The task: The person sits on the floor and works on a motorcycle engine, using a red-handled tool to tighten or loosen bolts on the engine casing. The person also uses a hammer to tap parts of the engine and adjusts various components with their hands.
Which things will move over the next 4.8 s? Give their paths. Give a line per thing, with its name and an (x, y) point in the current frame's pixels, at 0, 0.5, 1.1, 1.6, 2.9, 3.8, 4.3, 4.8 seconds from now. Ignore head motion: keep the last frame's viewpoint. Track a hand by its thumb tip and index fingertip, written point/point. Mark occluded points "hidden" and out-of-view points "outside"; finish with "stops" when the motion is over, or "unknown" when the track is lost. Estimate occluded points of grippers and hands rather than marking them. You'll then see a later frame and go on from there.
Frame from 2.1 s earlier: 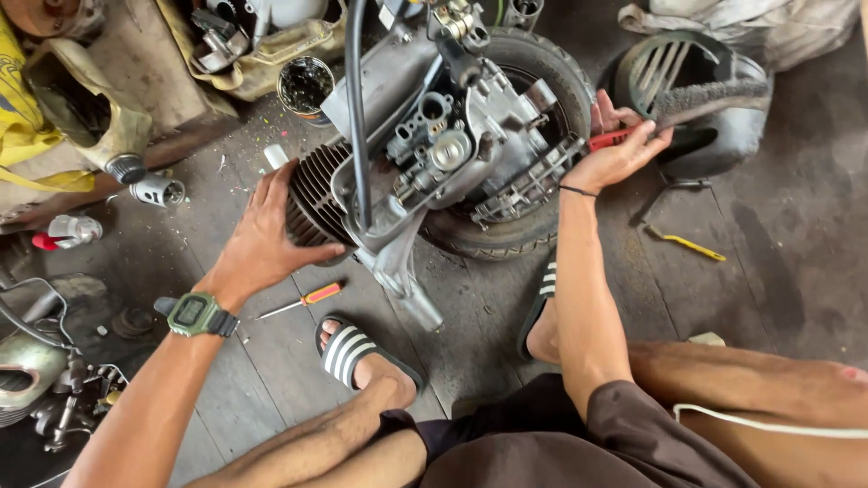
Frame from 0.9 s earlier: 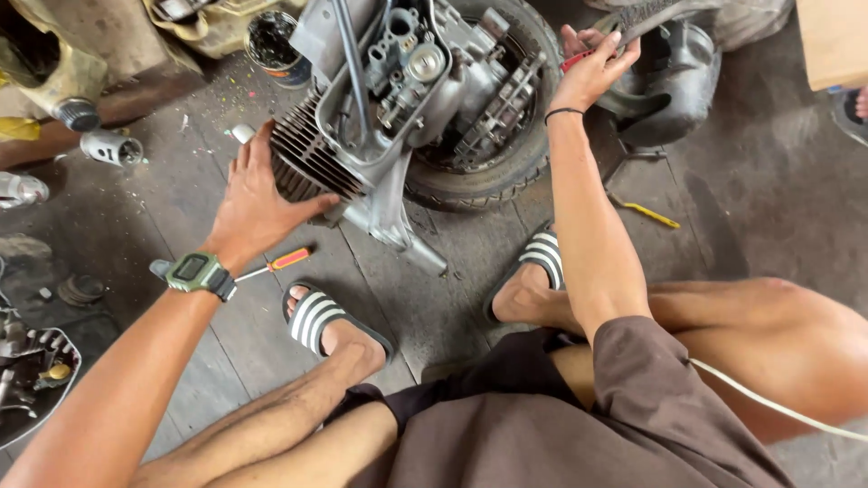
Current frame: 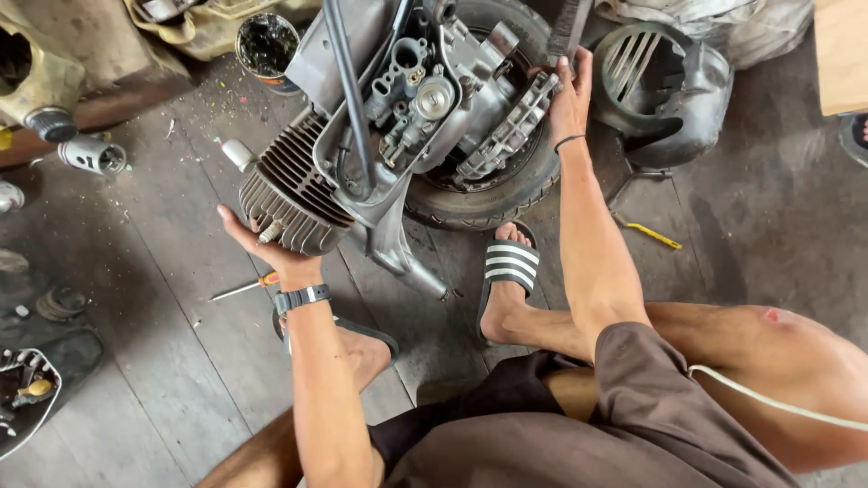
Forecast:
silver motorcycle engine with finned cylinder: (380, 136) (380, 140) (394, 121) (382, 126) (380, 120) (383, 131) stops
red-handled wire brush: (564, 41) (548, 54) (566, 44) (606, 121) (578, 179) stops
left hand: (222, 209)/(267, 170) (226, 228)/(259, 187) (231, 187)/(270, 149) (228, 200)/(265, 168) (246, 181)/(272, 174) (256, 217)/(279, 188) (270, 226)/(286, 203) (276, 236)/(288, 219)
right hand: (564, 59)/(563, 47) (540, 71)/(538, 54) (549, 58)/(553, 47) (591, 133)/(592, 151) (532, 143)/(518, 163) (539, 144)/(528, 161) (556, 125)/(538, 148) (556, 146)/(588, 133)

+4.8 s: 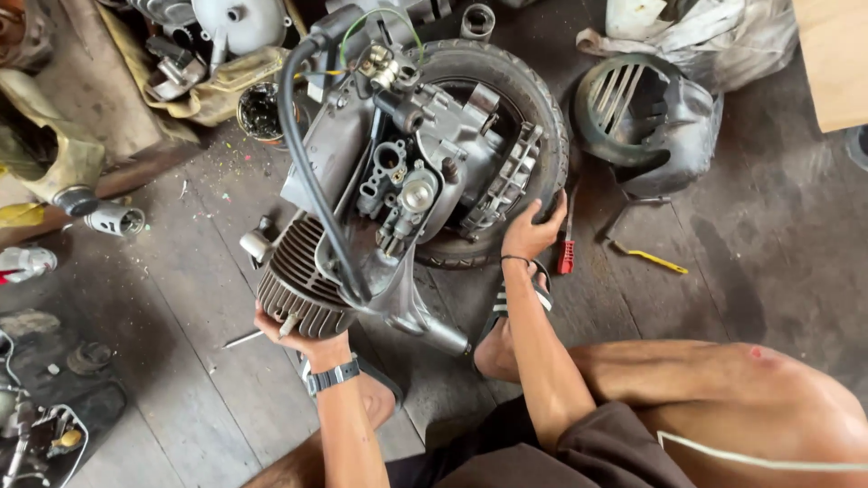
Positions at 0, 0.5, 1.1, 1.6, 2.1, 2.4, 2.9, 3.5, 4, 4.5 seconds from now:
silver motorcycle engine with finned cylinder: (373, 201) (386, 206) (392, 198) (403, 210) (394, 205) (401, 209) (389, 214) (397, 214) (387, 225) (385, 210)
red-handled wire brush: (568, 230) (568, 230) (549, 243) (575, 237) (628, 224) (400, 416) (242, 420) (280, 467) (305, 440) (290, 434)
left hand: (267, 309)/(279, 289) (285, 313)/(300, 299) (305, 299)/(300, 269) (284, 293)/(302, 262) (317, 255)/(317, 229) (326, 251)/(319, 239) (325, 277)/(310, 260) (349, 289)/(336, 246) (342, 297)/(325, 253) (332, 287)/(316, 245)
right hand: (539, 203)/(569, 190) (530, 174)/(553, 160) (550, 227)/(586, 222) (575, 233)/(596, 228) (672, 223)/(704, 209) (480, 376)/(494, 344) (349, 383)/(343, 367) (335, 425)/(318, 410) (355, 398)/(338, 402) (327, 391)/(312, 396)

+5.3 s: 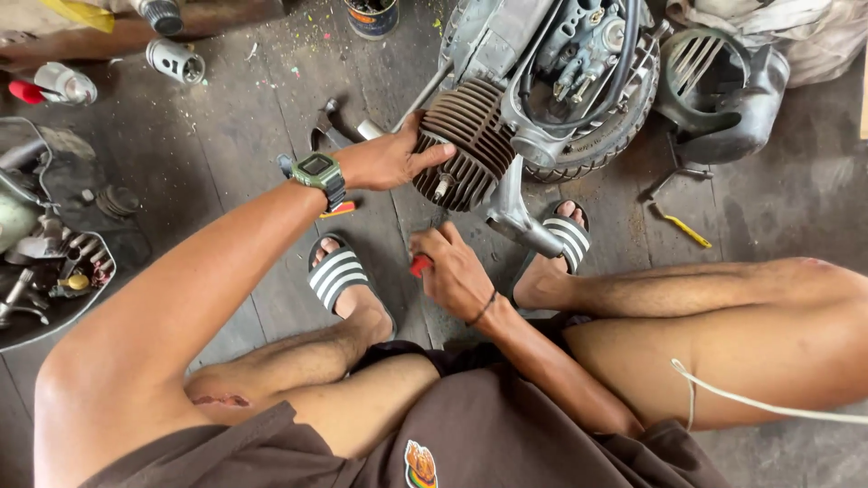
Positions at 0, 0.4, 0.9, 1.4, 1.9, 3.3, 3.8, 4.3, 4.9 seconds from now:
silver motorcycle engine with finned cylinder: (522, 81) (515, 92) (513, 95) (513, 102) (522, 80) (519, 84) (517, 84) (506, 85) (535, 81)
red-handled wire brush: (426, 255) (404, 254) (401, 238) (401, 261) (551, 227) (498, 185) (475, 198) (461, 129) (459, 178)
left hand: (455, 150)/(417, 124) (459, 147)/(423, 119) (458, 147)/(417, 123) (456, 150)/(416, 125) (424, 139)/(411, 149) (431, 146)/(411, 156) (422, 147)/(406, 156) (431, 210)/(421, 164) (440, 174)/(416, 160)
right hand: (419, 255)/(411, 252) (401, 242)/(396, 239) (399, 231)/(400, 226) (396, 242)/(397, 235) (579, 239)/(618, 241) (494, 224)/(505, 221) (482, 230)/(497, 236) (492, 136)/(500, 127) (508, 183)/(493, 170)

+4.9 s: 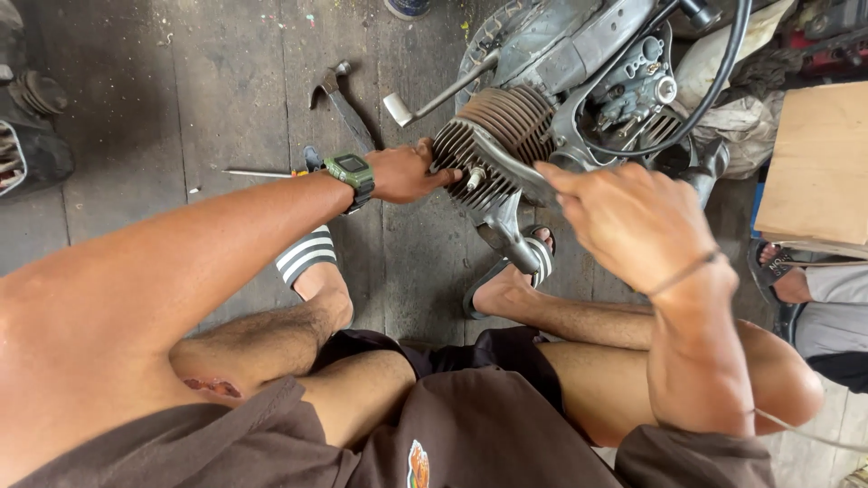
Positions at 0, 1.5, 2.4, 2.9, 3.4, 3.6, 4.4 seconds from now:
silver motorcycle engine with finned cylinder: (570, 106) (541, 122) (538, 115) (563, 95) (571, 78) (547, 139) (570, 132)
red-handled wire brush: (522, 169) (536, 80) (454, 78) (361, 152) (374, 149) (374, 202) (408, 189)
left hand: (458, 161)/(425, 141) (453, 165)/(430, 155) (447, 169)/(428, 161) (449, 176)/(428, 171) (453, 164)/(428, 160) (454, 150)/(428, 140) (474, 147)/(452, 130)
right hand: (579, 188)/(553, 173) (571, 81)/(568, 69) (472, 81)/(490, 35) (372, 163)/(361, 135) (377, 178)/(370, 145) (376, 222)/(383, 197) (400, 210)/(410, 192)

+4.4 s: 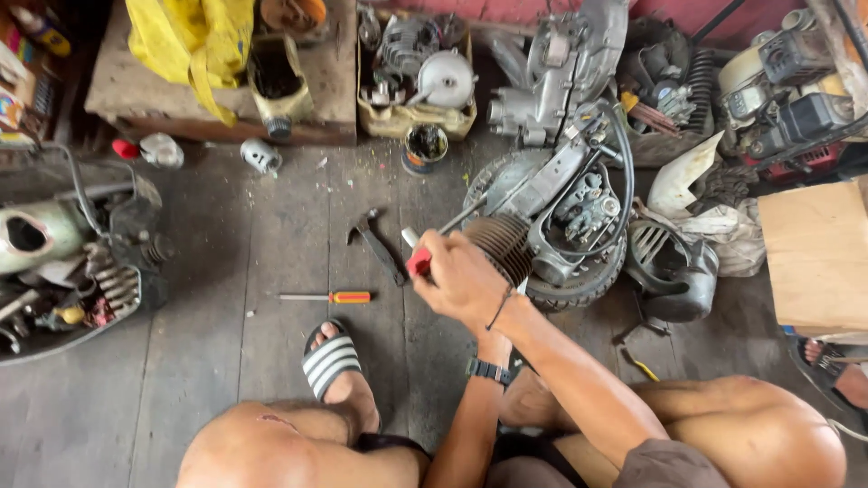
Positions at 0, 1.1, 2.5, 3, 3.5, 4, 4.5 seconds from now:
silver motorcycle engine with finned cylinder: (549, 214) (539, 189) (531, 187) (535, 184) (541, 182) (534, 187) (535, 187)
red-handled wire brush: (419, 262) (412, 233) (391, 218) (388, 194) (414, 207) (401, 221) (412, 215)
left hand: (473, 233)/(455, 222) (458, 259)/(445, 260) (459, 258)/(443, 258) (456, 255)/(445, 258) (458, 259)/(445, 257) (461, 259)/(447, 257) (465, 259)/(448, 254)
right hand: (414, 279)/(420, 263) (412, 245)/(421, 223) (385, 225)/(393, 201) (382, 202)/(385, 179) (402, 208)/(415, 184) (395, 228)/(406, 205) (400, 227)/(410, 203)

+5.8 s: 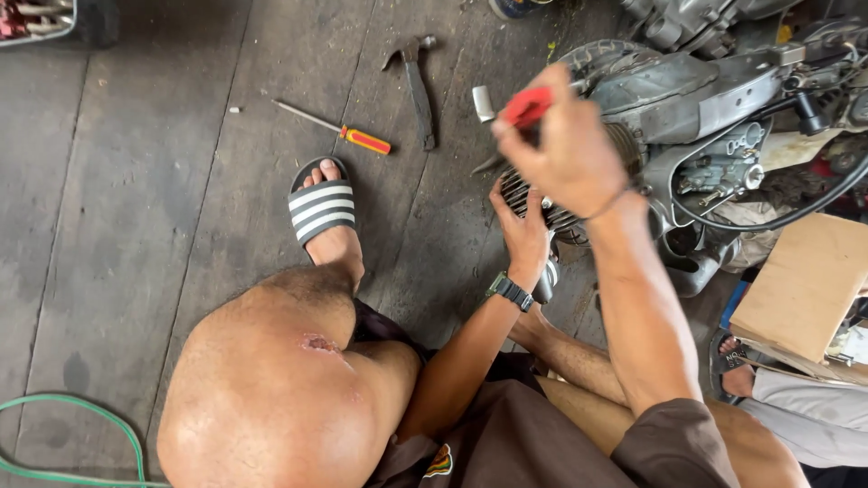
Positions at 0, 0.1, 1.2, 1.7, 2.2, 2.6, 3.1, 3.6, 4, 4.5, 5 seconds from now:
silver motorcycle engine with finned cylinder: (648, 142) (668, 148) (682, 147) (643, 130) (634, 130) (632, 136) (644, 142) (629, 135) (629, 140) (641, 142) (631, 138)
red-handled wire brush: (515, 119) (551, 120) (580, 141) (539, 146) (549, 148) (506, 159) (587, 129) (545, 134) (551, 130) (588, 110) (532, 136)
left hand: (535, 191)/(508, 180) (536, 192)/(509, 180) (531, 201)/(503, 184) (522, 188)/(487, 183) (519, 185)/(487, 174) (515, 183)/(487, 169) (512, 183)/(476, 181) (503, 191)/(475, 185) (508, 193)/(480, 187) (511, 194)/(481, 186) (508, 196)/(491, 178)
right hand: (502, 132)/(532, 107) (528, 120)/(568, 94) (568, 117)/(612, 105) (526, 158)/(550, 146) (531, 156)/(555, 141) (497, 175)/(510, 153) (562, 132)/(598, 114) (534, 141)/(566, 122) (541, 117)/(576, 104) (574, 95)/(616, 87) (529, 125)/(561, 109)

